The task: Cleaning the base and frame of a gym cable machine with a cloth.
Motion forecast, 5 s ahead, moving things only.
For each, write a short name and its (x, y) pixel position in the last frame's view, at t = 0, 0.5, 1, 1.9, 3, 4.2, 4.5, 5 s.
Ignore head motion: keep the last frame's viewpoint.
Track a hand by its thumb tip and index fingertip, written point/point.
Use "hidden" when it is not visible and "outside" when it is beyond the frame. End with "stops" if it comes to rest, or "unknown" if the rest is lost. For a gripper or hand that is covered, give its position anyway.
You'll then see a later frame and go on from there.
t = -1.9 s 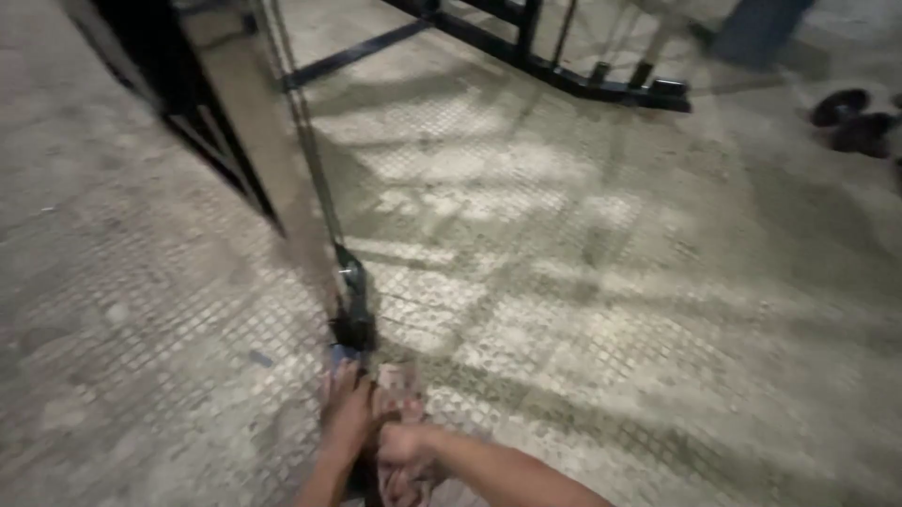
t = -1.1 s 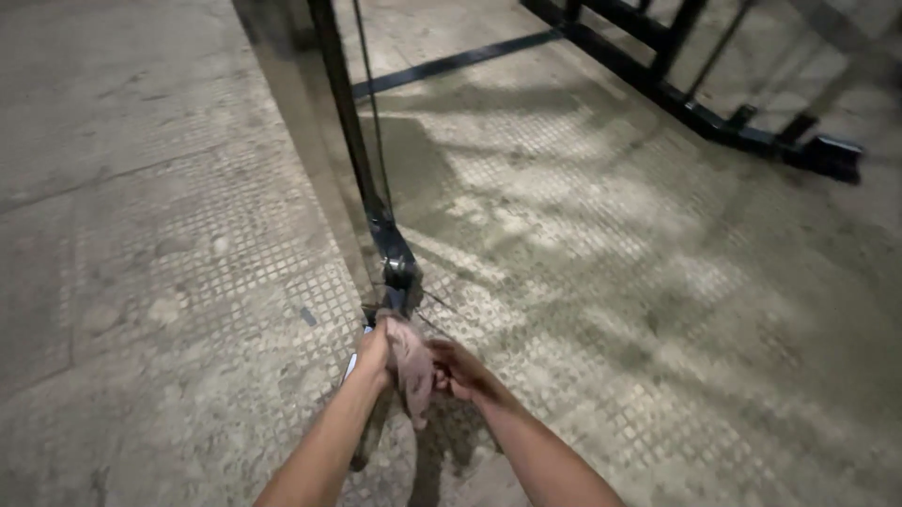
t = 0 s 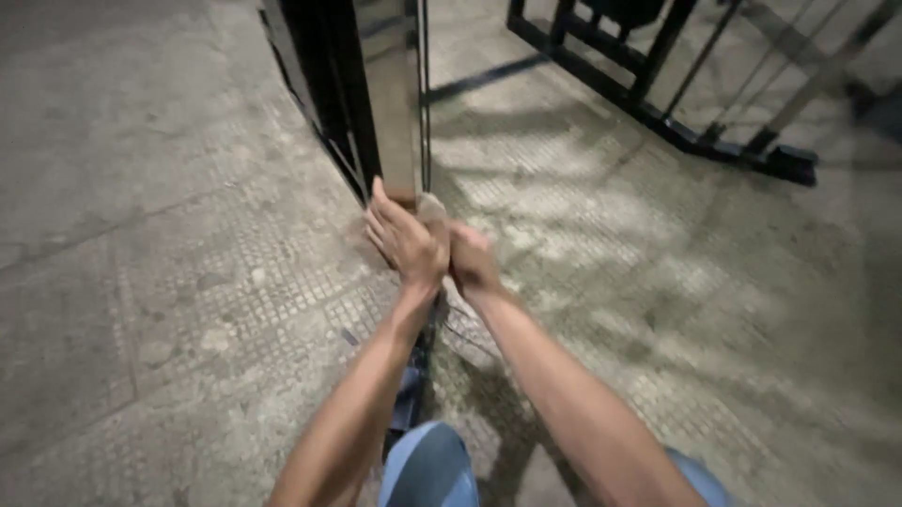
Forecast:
pinkish cleaning cloth: (434, 223) (407, 285) (417, 243) (428, 232) (418, 304) (429, 199) (425, 199) (414, 212)
left hand: (432, 207)/(377, 188) (419, 281)/(398, 269) (424, 238)/(394, 232) (443, 219)/(398, 231) (442, 316)/(424, 317) (437, 209)/(435, 211) (429, 206)/(433, 203) (441, 260)/(412, 254)
right hand: (439, 235)/(429, 224) (424, 279)/(416, 272) (427, 226)/(404, 228) (449, 230)/(427, 247) (430, 303)/(431, 317) (443, 200)/(439, 213) (437, 204)/(437, 210) (424, 230)/(426, 232)

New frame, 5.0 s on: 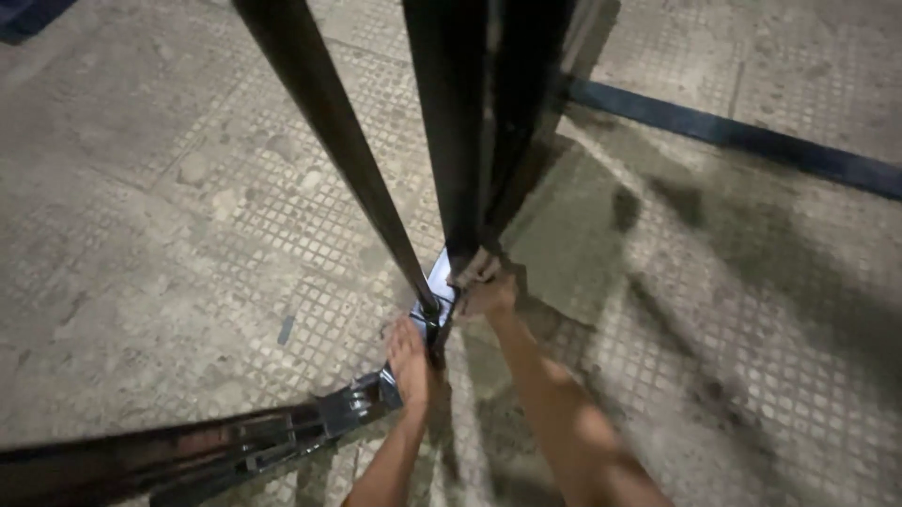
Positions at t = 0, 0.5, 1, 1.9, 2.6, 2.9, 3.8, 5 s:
pinkish cleaning cloth: (475, 270) (441, 325) (406, 379) (360, 441) (318, 466) (323, 472) (294, 477) hidden
left hand: (429, 350)/(401, 314) (415, 340)/(394, 311) (402, 379)/(405, 354) (320, 461)/(319, 477) (289, 472)/(281, 455) outside/(306, 442) (279, 491)/(276, 457) (259, 491)/(248, 468)
right hand: (459, 299)/(464, 302) (436, 315)/(439, 316) (421, 377)/(405, 368) (354, 439)/(357, 430) (342, 470)/(343, 476) (367, 458)/(361, 467) (369, 447)/(347, 473) (294, 439)/(304, 435)

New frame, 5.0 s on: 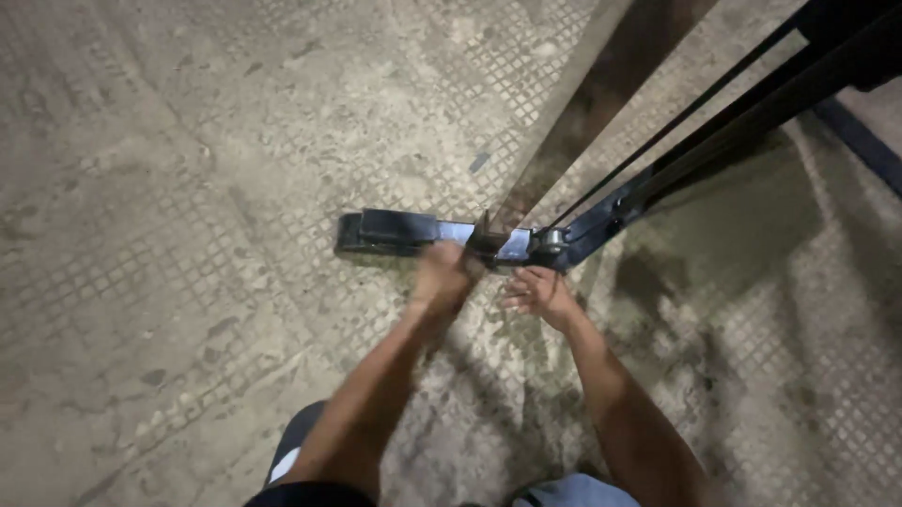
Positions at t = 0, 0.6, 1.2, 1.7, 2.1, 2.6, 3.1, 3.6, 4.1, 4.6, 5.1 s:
pinkish cleaning cloth: hidden hidden (419, 263) (426, 267) (489, 289) (555, 298) (643, 269) (670, 242) (676, 232) (665, 240) (658, 255)
left hand: (467, 297)/(461, 276) (380, 245)/(371, 248) (404, 240)/(391, 230) (458, 255)/(461, 260) (460, 256)/(473, 265) (559, 287)/(553, 283) (653, 294)/(663, 257) (666, 254)/(677, 233) (665, 241)/(657, 231) (660, 249)/(671, 213) (644, 279)/(663, 243)
right hand: (518, 274)/(511, 276) (507, 275)/(497, 283) (519, 281)/(501, 291) (533, 284)/(512, 293) (549, 294)/(526, 299) (560, 310)/(548, 299) (638, 294)/(632, 285) (691, 262)/(691, 259) (690, 280)/(673, 273) (668, 290)/(643, 283) (674, 299)/(648, 287)

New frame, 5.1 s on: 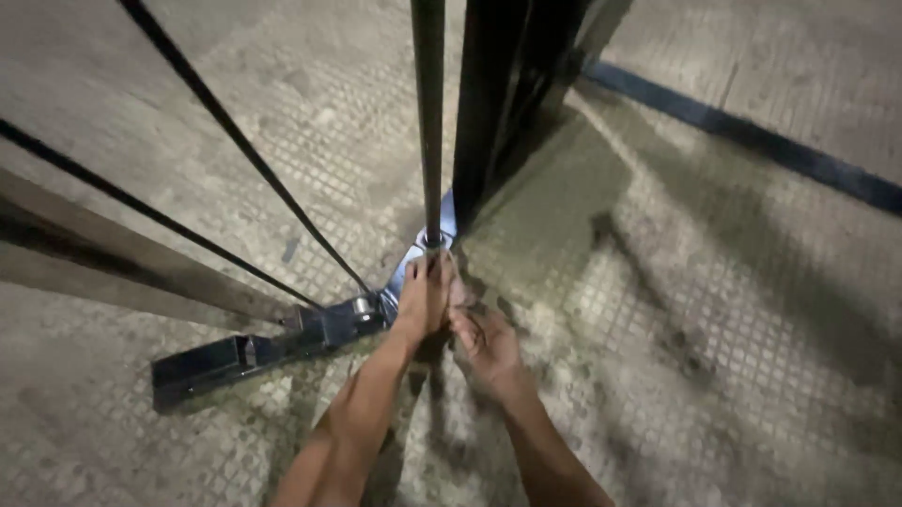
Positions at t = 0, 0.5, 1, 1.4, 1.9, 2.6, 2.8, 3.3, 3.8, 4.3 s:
pinkish cleaning cloth: (448, 279) (450, 278) (446, 282) (449, 276) (451, 295) (482, 269) (465, 256) (463, 221) (533, 166) (527, 154)
left hand: (446, 308)/(447, 266) (450, 280)/(450, 255) (439, 303)/(435, 259) (444, 282)/(424, 233) (446, 314)/(433, 265) (449, 284)/(413, 246) (436, 288)/(419, 252) (442, 280)/(423, 241) (542, 126)/(492, 98) (532, 144)/(544, 132)
right hand: (490, 311)/(462, 310) (479, 314)/(458, 313) (480, 319)/(455, 321) (473, 319)/(457, 313) (475, 309)/(458, 308) (501, 268)/(497, 259) (479, 248)/(479, 249) (480, 213)/(487, 212) (536, 161)/(522, 157) (541, 153)/(532, 157)

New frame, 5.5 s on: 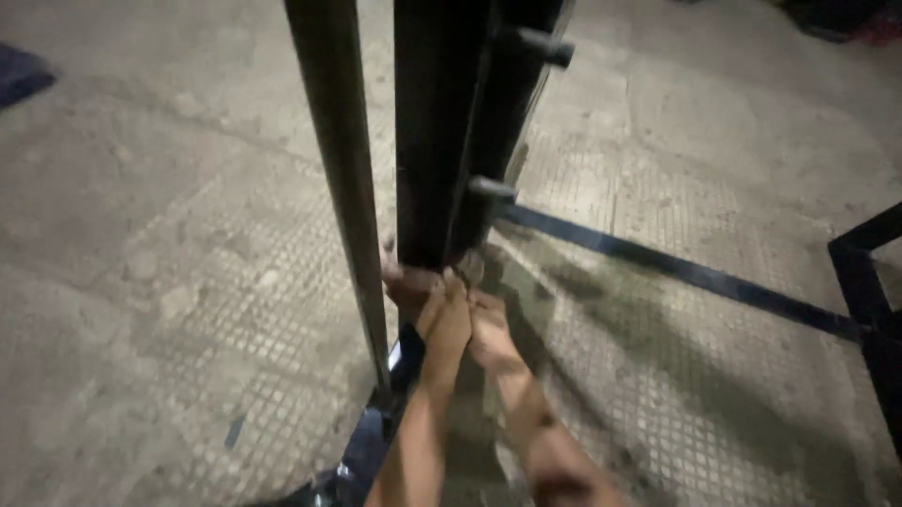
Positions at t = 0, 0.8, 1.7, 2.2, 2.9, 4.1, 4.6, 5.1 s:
pinkish cleaning cloth: (440, 275) (457, 354) outside outside outside outside outside outside
left hand: (456, 277)/(449, 279) (456, 342)/(453, 337) outside outside outside outside outside outside
right hand: (462, 294)/(460, 304) (465, 354)/(459, 356) outside outside outside outside outside outside

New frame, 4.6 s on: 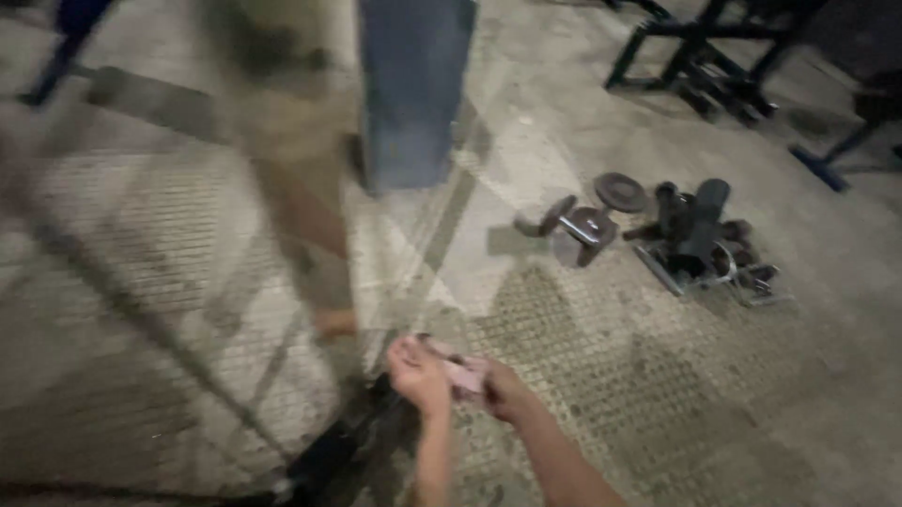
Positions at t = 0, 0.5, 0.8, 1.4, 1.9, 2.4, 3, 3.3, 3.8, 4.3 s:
pinkish cleaning cloth: (459, 373) (466, 383) (485, 373) (476, 379) (476, 380) (473, 380) (474, 378) (474, 377) (462, 368) (449, 352)
left hand: (416, 343)/(415, 344) (457, 369)/(429, 342) (475, 372)/(443, 340) (456, 371)/(434, 347) (458, 375)/(452, 343) (459, 385)/(454, 348) (465, 388)/(452, 345) (468, 386)/(453, 353) (460, 370)/(440, 346) (449, 357)/(422, 349)
right hand: (476, 361)/(465, 364) (454, 375)/(459, 382) (474, 367)/(474, 369) (462, 378)/(463, 379) (461, 377)/(464, 381) (460, 371)/(465, 381) (462, 368)/(462, 377) (464, 375)/(464, 385) (449, 360)/(452, 365) (439, 341)/(441, 346)

